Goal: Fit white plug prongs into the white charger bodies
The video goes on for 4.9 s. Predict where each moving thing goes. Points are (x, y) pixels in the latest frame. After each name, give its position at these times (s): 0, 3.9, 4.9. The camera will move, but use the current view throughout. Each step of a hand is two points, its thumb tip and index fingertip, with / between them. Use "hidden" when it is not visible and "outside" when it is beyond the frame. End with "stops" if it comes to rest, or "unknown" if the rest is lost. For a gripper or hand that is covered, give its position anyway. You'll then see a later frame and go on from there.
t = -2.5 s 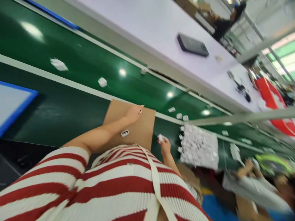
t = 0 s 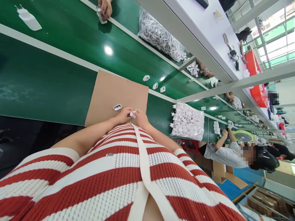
white charger body: hidden (105, 56) (97, 55)
white charger body: hidden (117, 68) (101, 61)
right hand: (136, 116)/(134, 116) (164, 117)/(169, 118) (152, 118)/(162, 119)

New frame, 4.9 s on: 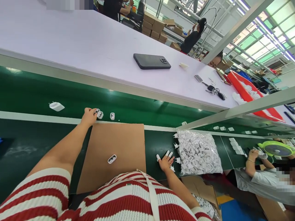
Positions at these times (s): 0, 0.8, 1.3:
white charger body: (96, 112) (104, 112) hidden
white charger body: (100, 115) (107, 114) hidden
left hand: (97, 112)/(94, 110) (112, 120)/(106, 109) (117, 117)/(116, 112)

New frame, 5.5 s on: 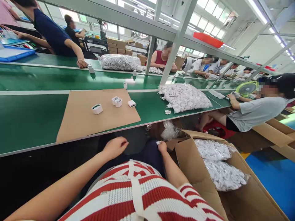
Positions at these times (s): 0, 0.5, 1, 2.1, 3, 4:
white charger body: (97, 109) (97, 109) (97, 109) (105, 109) stops
white plug prong cap: (159, 143) (159, 152) (154, 172) (121, 96) (107, 109) (107, 108)
right hand: (155, 142)/(156, 143) (158, 157)/(159, 155) (153, 174)/(153, 173) (120, 97)/(120, 97) (110, 109)/(108, 109) (110, 110)/(109, 110)

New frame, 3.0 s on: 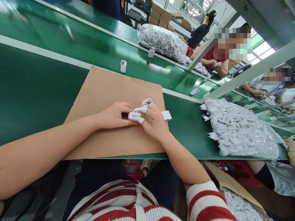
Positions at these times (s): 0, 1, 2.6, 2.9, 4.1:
white charger body: hidden hidden hidden (129, 80) (137, 118)
white plug prong cap: (212, 136) (212, 136) (200, 113) (189, 109) (145, 110)
right hand: (140, 117)/(136, 116) (139, 117)/(136, 116) (197, 112)/(200, 112) (184, 110)/(186, 105) (143, 112)/(143, 108)

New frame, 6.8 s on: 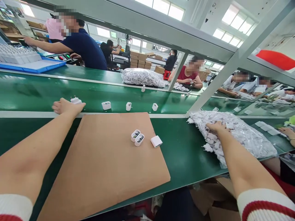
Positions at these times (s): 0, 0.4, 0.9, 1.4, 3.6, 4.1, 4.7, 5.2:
white plug prong cap: hidden hidden hidden hidden (217, 122) (175, 136) (173, 137) (175, 135)
white charger body: hidden hidden hidden hidden (34, 114) (36, 102) hidden hidden
white charger body: hidden hidden hidden hidden hidden (70, 106) (69, 104) (87, 118)
white charger body: hidden hidden hidden hidden (114, 106) (114, 106) (114, 106) (102, 107)

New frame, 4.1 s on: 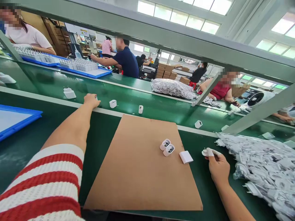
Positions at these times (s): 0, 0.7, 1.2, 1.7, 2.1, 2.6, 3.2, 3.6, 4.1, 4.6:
white plug prong cap: (206, 153) (203, 153) (208, 153) (210, 151) (214, 151) (211, 149) (196, 171) (181, 175) (180, 177) (181, 172)
white charger body: (96, 98) hidden hidden hidden hidden hidden (160, 149) stops
white charger body: (113, 104) (113, 102) (125, 115) (143, 135) (164, 158) (164, 160) (180, 173) (178, 177) (178, 179) (178, 176)
white charger body: (141, 109) (141, 109) (135, 108) (145, 119) (160, 133) stops
left hand: (103, 98)/(98, 99) (117, 106)/(112, 103) (141, 111)/(138, 108) unknown
right hand: (208, 149)/(208, 150) (205, 150)/(204, 150) (210, 149)/(207, 150) (213, 149)/(211, 147) (216, 149)/(211, 149) (217, 152)/(215, 149) (201, 174)/(199, 164) (189, 178)/(183, 173) (188, 179)/(180, 173) (186, 176)/(181, 171)

